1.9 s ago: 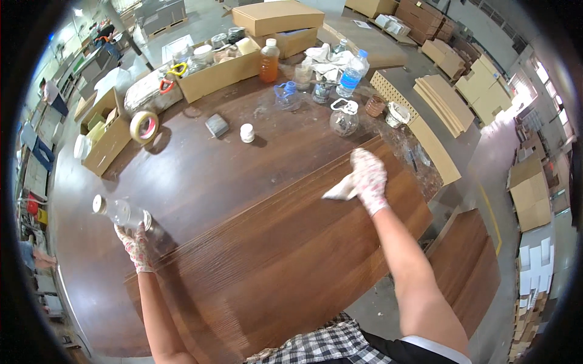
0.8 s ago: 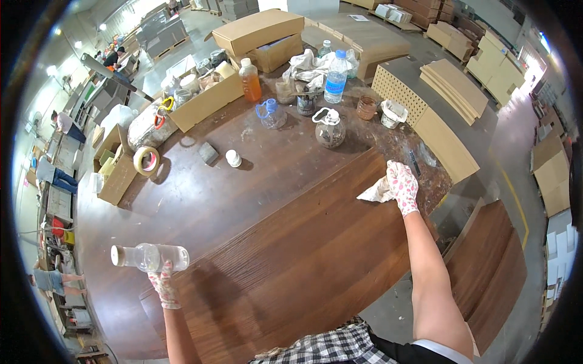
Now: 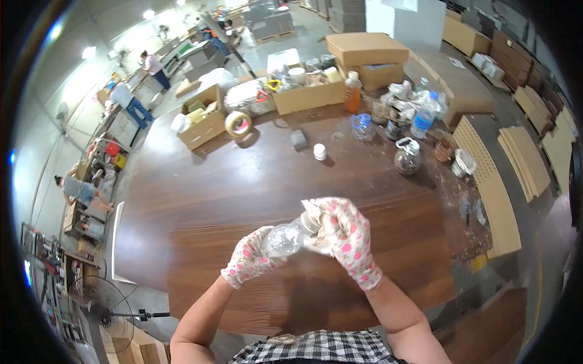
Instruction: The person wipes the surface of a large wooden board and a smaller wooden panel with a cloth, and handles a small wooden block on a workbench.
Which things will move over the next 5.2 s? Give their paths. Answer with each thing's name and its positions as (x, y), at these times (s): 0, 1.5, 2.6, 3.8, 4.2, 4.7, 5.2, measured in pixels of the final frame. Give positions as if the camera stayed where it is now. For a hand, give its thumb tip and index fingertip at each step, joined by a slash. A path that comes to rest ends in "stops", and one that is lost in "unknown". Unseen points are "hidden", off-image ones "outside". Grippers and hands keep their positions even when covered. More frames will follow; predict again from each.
clear plastic bottle with white cap: (290, 237) (218, 256) (204, 256) (194, 264) (189, 262) (217, 249) (224, 247)
white wiping cloth: (321, 227) (211, 240) (205, 244) (282, 256) (317, 250) (381, 232) (401, 220)
left hand: (282, 259)/(274, 231) (235, 271)/(223, 248) (225, 268)/(206, 248) (221, 271)/(200, 255) (215, 268)/(197, 253) (243, 258)/(220, 239) (240, 254)/(226, 239)
right hand: (322, 223)/(325, 204) (202, 230)/(202, 227) (199, 236)/(196, 231) (279, 231)/(281, 216) (321, 230)/(322, 213) (376, 221)/(382, 203) (400, 211)/(411, 200)

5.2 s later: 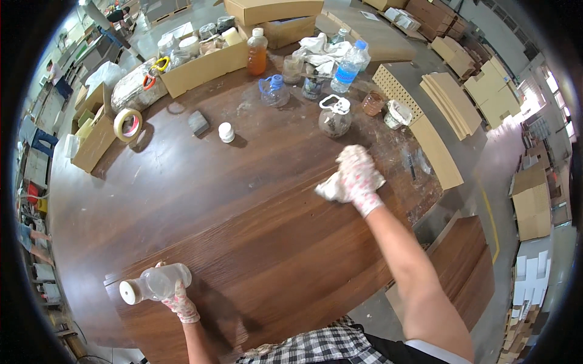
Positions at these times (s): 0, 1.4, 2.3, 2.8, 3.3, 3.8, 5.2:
clear plastic bottle with white cap: (157, 283) (158, 276) (155, 183) stops
white wiping cloth: (338, 185) (303, 218) (243, 249) (253, 261) (356, 199) (353, 181) (346, 253)
small sanding block: (404, 159) (404, 159) (404, 159) (404, 159) (404, 159) (404, 159) (371, 174)
left hand: (177, 280)/(155, 268) (188, 279)/(162, 259) (187, 206)/(156, 191) (208, 243)/(197, 228) (202, 246)/(198, 235) (296, 240)/(262, 209) (333, 259)/(337, 241)
right hand: (334, 176)/(344, 160) (291, 195)/(289, 181) (235, 230)/(225, 215) (245, 238)/(235, 222) (361, 173)/(360, 163) (356, 181)/(345, 169) (379, 177)/(378, 166)

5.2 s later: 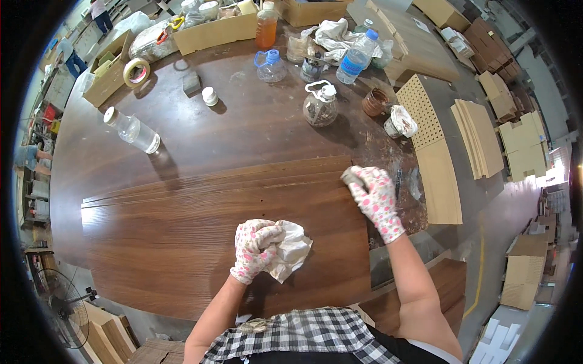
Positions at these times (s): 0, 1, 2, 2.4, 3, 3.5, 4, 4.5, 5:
white wiping cloth: (286, 248) (290, 250) (288, 249) (289, 249) (289, 250) (253, 260) (169, 268) (154, 276) (152, 273)
small sanding block: (350, 177) (376, 179) (310, 185) (310, 186) (315, 185) (263, 191) (171, 199) (109, 204) (123, 192)
left hand: (272, 249)/(280, 232) (275, 250)/(283, 231) (274, 248)/(281, 231) (274, 248)/(282, 231) (275, 250)/(282, 232) (239, 262)/(243, 243) (162, 269)/(161, 253) (152, 274)/(153, 260) (152, 271)/(153, 262)
right hand: (353, 182)/(356, 170) (365, 184)/(373, 176) (305, 195)/(314, 182) (309, 194)/(315, 183) (324, 193)/(320, 181) (266, 199)/(260, 189) (164, 208)/(160, 200) (103, 211)/(99, 206) (117, 199)/(111, 188)

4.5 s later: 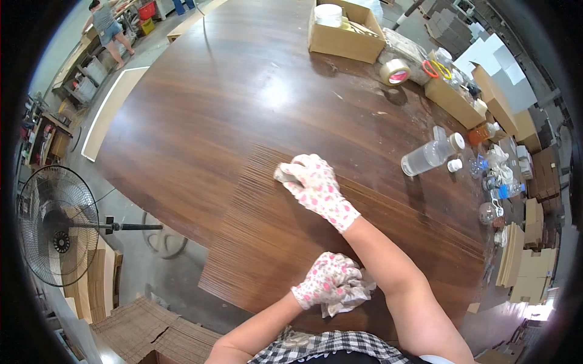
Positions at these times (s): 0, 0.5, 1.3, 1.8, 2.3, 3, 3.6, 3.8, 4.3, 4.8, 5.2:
white wiping cloth: (351, 293) (353, 290) (356, 291) (353, 294) (361, 290) (386, 293) (384, 293) (384, 294) (379, 291) (456, 249) (458, 255)
small sanding block: (282, 173) (326, 176) (399, 205) (426, 224) (459, 239) (442, 231) (462, 240) (420, 221) (484, 253) (476, 273) (477, 272)
left hand: (345, 289)/(359, 276) (357, 288)/(364, 279) (354, 293)/(363, 280) (355, 292)/(356, 279) (355, 280)/(363, 267) (381, 280)/(387, 276) (379, 279)/(385, 275) (380, 279)/(386, 275) (377, 276)/(382, 272) (462, 238)/(465, 231) (467, 246)/(465, 241)
right hand: (287, 181)/(284, 171) (328, 184)/(325, 166) (395, 213)/(398, 201) (420, 222)/(421, 222) (454, 235)/(452, 236) (446, 237)/(445, 235) (460, 242)/(461, 242) (418, 229)/(422, 223) (484, 251)/(486, 251) (475, 273)/(476, 273) (474, 274)/(480, 273)

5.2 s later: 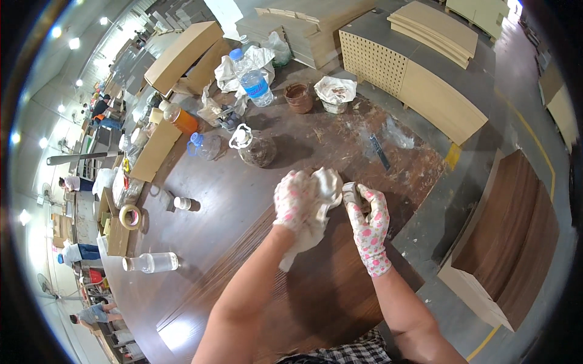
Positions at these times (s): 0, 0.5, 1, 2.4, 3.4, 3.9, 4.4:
white wiping cloth: (316, 207) (321, 207) (258, 185) (277, 243) (167, 325) (195, 326) (172, 322)
small sanding block: (352, 194) (358, 194) (365, 186) (365, 184) (351, 203) (351, 201) (359, 200)
left hand: (313, 185)/(306, 184) (313, 188)/(306, 189) (262, 184)/(260, 174) (274, 227)/(273, 227) (162, 322)/(157, 320) (213, 326)/(197, 317) (175, 321)/(169, 316)
right hand: (351, 202)/(360, 188) (354, 204)/(364, 190) (366, 195)/(371, 182) (366, 190)/(370, 176) (344, 206)/(358, 186) (346, 201)/(357, 183) (353, 201)/(365, 180)

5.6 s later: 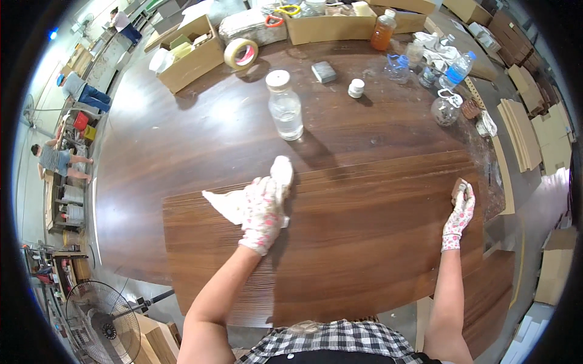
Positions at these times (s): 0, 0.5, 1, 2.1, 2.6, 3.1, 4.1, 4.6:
white wiping cloth: (257, 196) (415, 166) (446, 263) (368, 285) (278, 300) (288, 292) (371, 284) (178, 293)
small sanding block: (459, 189) (453, 193) (503, 224) (449, 275) (437, 283) (433, 309) (494, 231) (484, 182)
left hand: (276, 204)/(273, 180) (427, 193)/(436, 162) (443, 285)/(455, 275) (363, 314)/(377, 310) (286, 320)/(300, 319) (302, 307)/(312, 296) (384, 299)/(396, 283) (176, 296)/(164, 288)
right hand: (463, 188)/(466, 182) (463, 197)/(463, 189) (505, 228)/(507, 224) (440, 283)/(455, 275) (428, 288)/(444, 284) (429, 309)/(440, 308) (495, 234)/(496, 224) (482, 181)/(487, 175)

